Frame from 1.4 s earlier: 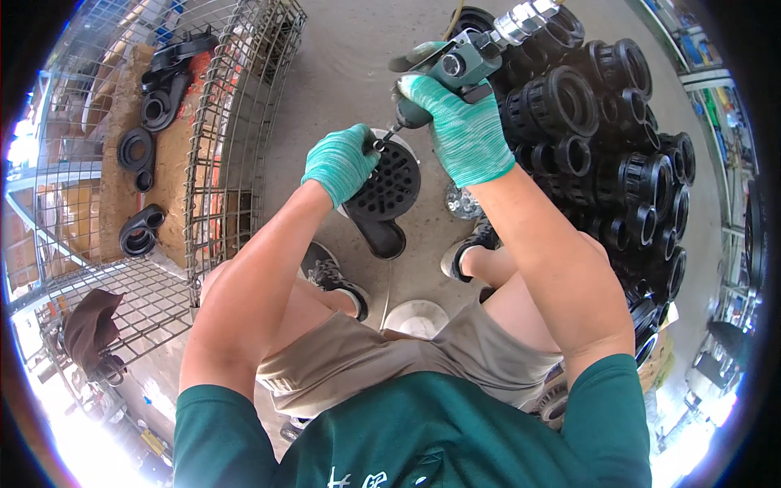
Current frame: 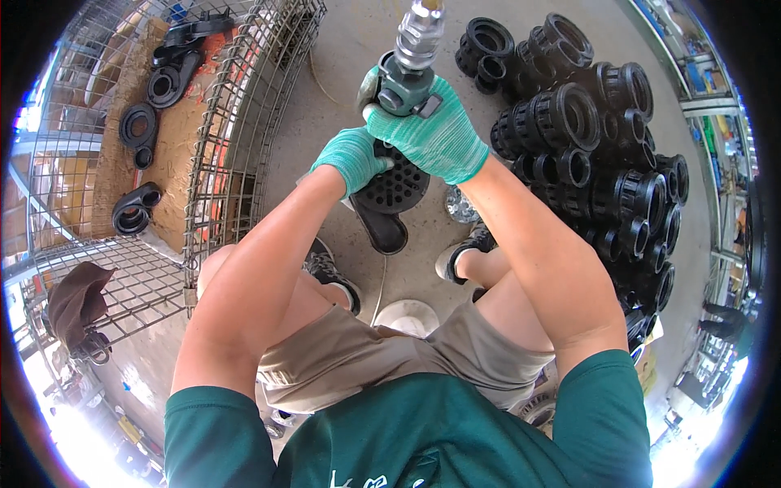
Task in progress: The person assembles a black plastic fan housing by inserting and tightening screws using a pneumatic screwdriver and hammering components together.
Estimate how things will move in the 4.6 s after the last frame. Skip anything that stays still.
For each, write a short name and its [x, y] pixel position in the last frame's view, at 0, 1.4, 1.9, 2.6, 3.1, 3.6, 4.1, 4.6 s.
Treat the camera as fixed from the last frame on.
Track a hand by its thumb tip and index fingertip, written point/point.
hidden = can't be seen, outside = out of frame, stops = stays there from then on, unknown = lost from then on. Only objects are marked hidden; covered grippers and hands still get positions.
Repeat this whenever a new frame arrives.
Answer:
green pneumatic screwdriver: [403, 85] [504, 73] [514, 79] [501, 67] [409, 117] [434, 98] [451, 86] [479, 78]
silver hex-head screw: hidden hidden [323, 127] [350, 149] [374, 135] [393, 121] [416, 106] [434, 99]
left hand: [390, 158]/[384, 139] [379, 155]/[376, 136] [316, 123]/[329, 104] [339, 113]/[368, 123] [362, 113]/[376, 100] [397, 115]/[405, 119] [392, 121]/[410, 118] [401, 133]/[408, 112]
right hand: [365, 117]/[363, 91] [466, 67]/[467, 53] [473, 70]/[477, 61] [467, 60]/[467, 46] [405, 145]/[399, 111] [411, 128]/[421, 89] [424, 114]/[433, 76] [444, 106]/[453, 79]

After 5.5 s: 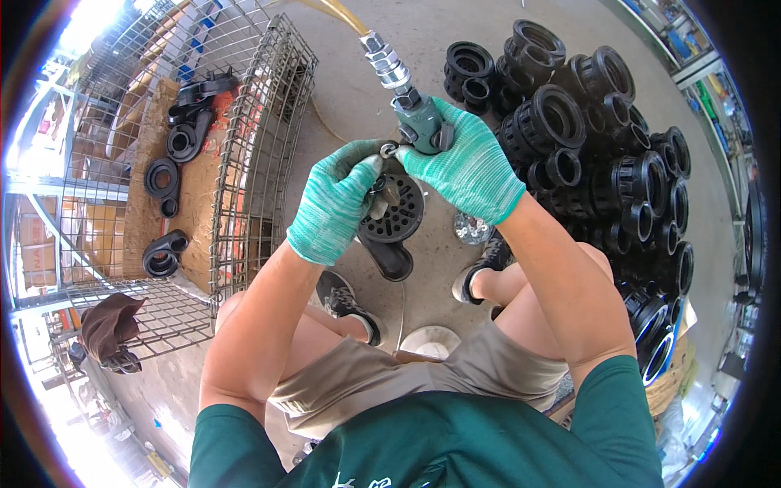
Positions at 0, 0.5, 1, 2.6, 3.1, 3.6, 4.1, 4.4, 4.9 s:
green pneumatic screwdriver: [421, 126] [423, 121] [411, 134] [479, 78] [461, 81] [422, 120] [410, 136] [391, 160] [366, 183]
silver hex-head screw: [389, 150] [387, 151] [382, 152] [358, 173] [353, 172] [370, 209] [369, 218] hidden hidden
left hand: [380, 157]/[390, 150] [384, 161]/[388, 153] [372, 160]/[384, 154] [360, 182]/[362, 180] [351, 180]/[351, 172] [365, 216]/[364, 202] [361, 223]/[360, 208] [364, 226]/[361, 202] [378, 223]/[375, 209]
right hand: [401, 157]/[405, 124] [397, 153]/[400, 132] [387, 159]/[396, 129] [475, 38]/[471, 40] [452, 45]/[449, 45] [387, 130]/[394, 111] [380, 149]/[383, 127] [356, 188]/[350, 161] [337, 216]/[327, 189]

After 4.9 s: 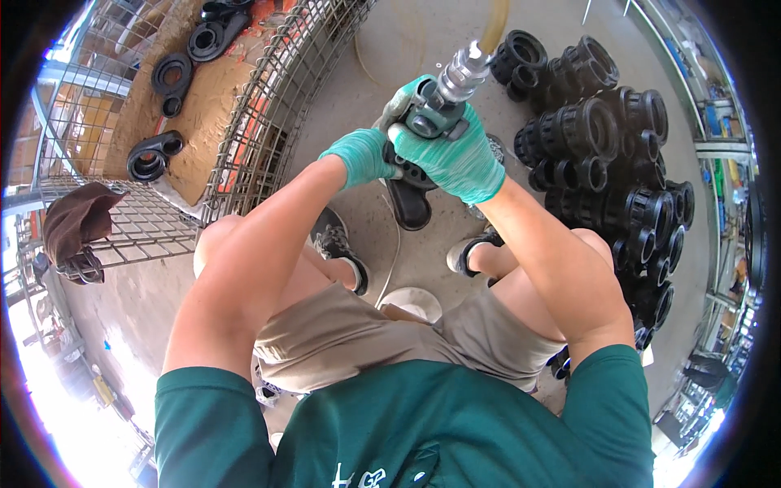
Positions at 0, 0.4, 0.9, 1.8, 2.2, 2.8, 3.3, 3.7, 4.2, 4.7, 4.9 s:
green pneumatic screwdriver: [432, 115] [434, 102] [428, 102] [591, 105] [602, 114] [477, 162] [437, 206] stops
silver hex-head screw: hidden hidden hidden hidden hidden hidden hidden hidden [321, 9] [278, 25] [267, 36]
left hand: [399, 167]/[397, 153] [397, 171]/[398, 136] [394, 149]/[396, 138] [388, 84]/[392, 89] [393, 80]/[400, 70] [411, 40]/[409, 45] [391, 36]/[389, 42] [370, 22]/[374, 26] [330, 8]/[318, 4] [268, 15]/[303, 27] [262, 36]/[255, 56]
right hand: [393, 137]/[391, 107] [395, 128]/[391, 99] [389, 135]/[387, 102] [524, 105]/[528, 98] [538, 129]/[539, 126] [430, 202]/[448, 186] [424, 218]/[431, 203] [479, 199]/[483, 192] [482, 144]/[486, 142] [441, 69]/[442, 66] [444, 70]/[442, 67]

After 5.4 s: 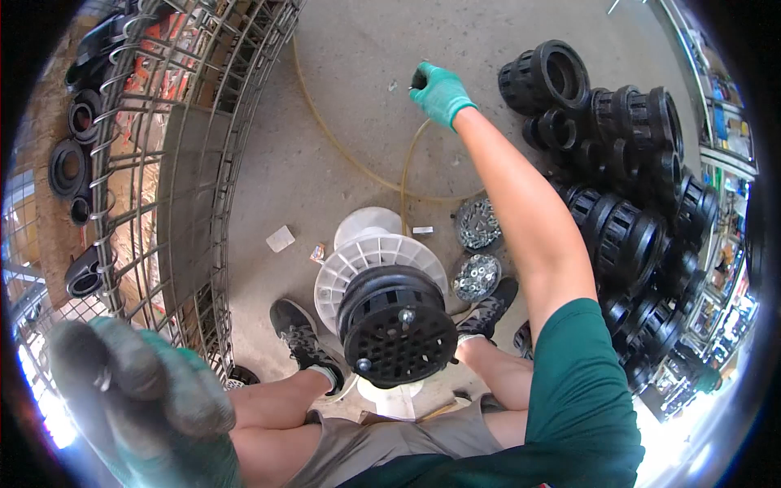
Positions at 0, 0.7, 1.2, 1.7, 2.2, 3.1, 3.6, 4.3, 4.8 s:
green pneumatic screwdriver: [418, 409] [418, 409] [418, 409] [418, 409] [418, 409] [415, 300] [587, 259] [663, 363] [662, 366]
silver hex-head screw: [104, 381] outside [437, 480] [479, 474] [465, 474] outside [412, 459] [429, 447] [427, 455]
small metal washer: [458, 182] hidden outside outside outside hidden hidden hidden hidden
left hand: [106, 336]/[82, 294] outside [429, 468]/[429, 477] outside/[485, 464] outside/[456, 460] outside [406, 468]/[425, 449] [434, 467]/[446, 418] [433, 474]/[443, 427]
right hand: [417, 91]/[416, 81] outside/[481, 478] outside/[456, 476] [487, 476]/[487, 456] [493, 480]/[495, 448] [393, 281]/[406, 269] [579, 317]/[570, 300] [686, 433]/[699, 401] [690, 428]/[696, 404]

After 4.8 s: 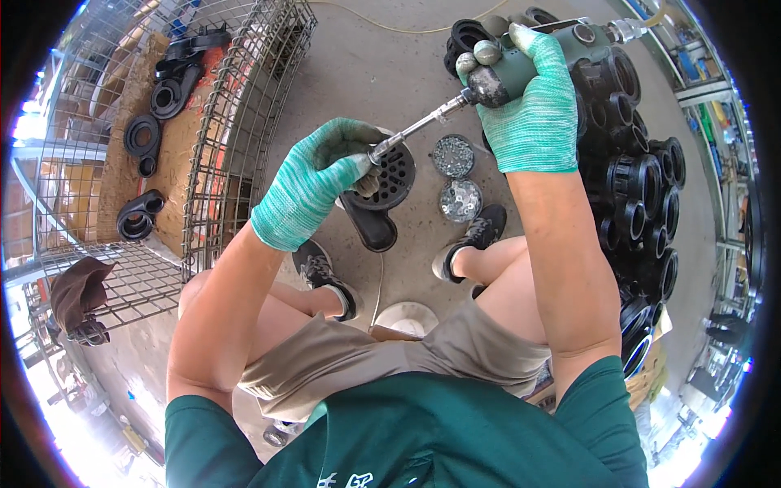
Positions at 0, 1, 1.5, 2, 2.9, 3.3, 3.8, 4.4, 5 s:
green pneumatic screwdriver: [522, 68] [479, 103] [463, 115] [429, 135] [380, 131] [395, 139] [402, 135] [423, 139] [423, 153]
silver hex-head screw: [372, 159] [398, 182] hidden hidden hidden hidden hidden [401, 185] [401, 185]
left hand: [373, 157]/[379, 137] [386, 183]/[399, 165] [394, 178]/[403, 170] [401, 153]/[405, 144] [383, 334]/[360, 278] [465, 365]/[469, 319] [488, 347]/[499, 309] [435, 360]/[448, 334] [353, 192]/[356, 172]
right hand: [519, 28]/[519, 29] [435, 114]/[439, 88] [418, 134]/[421, 105] [391, 165]/[388, 132] [369, 163]/[362, 125] [371, 166]/[365, 137] [384, 160]/[379, 134] [385, 160]/[379, 136] [389, 173]/[382, 150]

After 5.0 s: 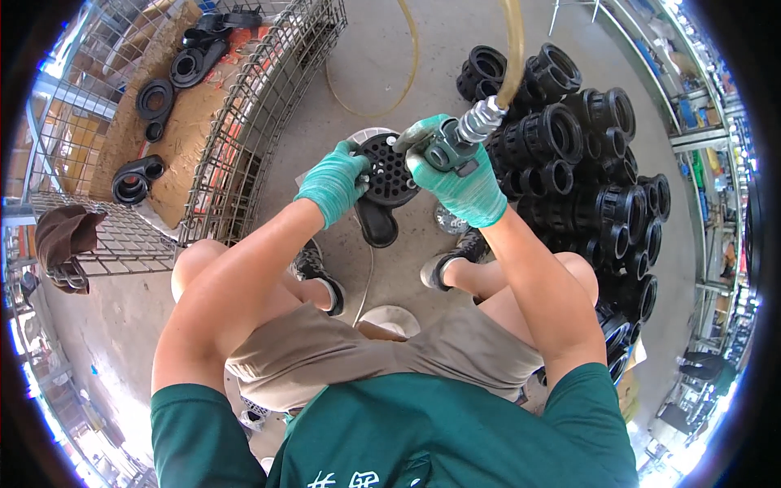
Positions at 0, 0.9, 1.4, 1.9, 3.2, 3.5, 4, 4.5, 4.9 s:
green pneumatic screwdriver: [449, 146] [439, 81] [421, 84] [422, 109] [381, 134] [375, 136] [381, 123] [451, 74] [431, 82]
left hand: [360, 185]/[366, 167] [364, 182]/[366, 171] [367, 181]/[368, 170] [365, 196]/[369, 159] [369, 195]/[378, 162] [375, 196]/[382, 159] [369, 191]/[378, 160] [364, 182]/[366, 168] [367, 181]/[368, 165]
right hand: [411, 163]/[408, 141] [399, 88]/[406, 69] [384, 98]/[384, 79] [377, 124]/[381, 90] [345, 158]/[340, 134] [341, 160]/[336, 135] [347, 146]/[343, 119] [410, 80]/[419, 55] [396, 91]/[403, 69]

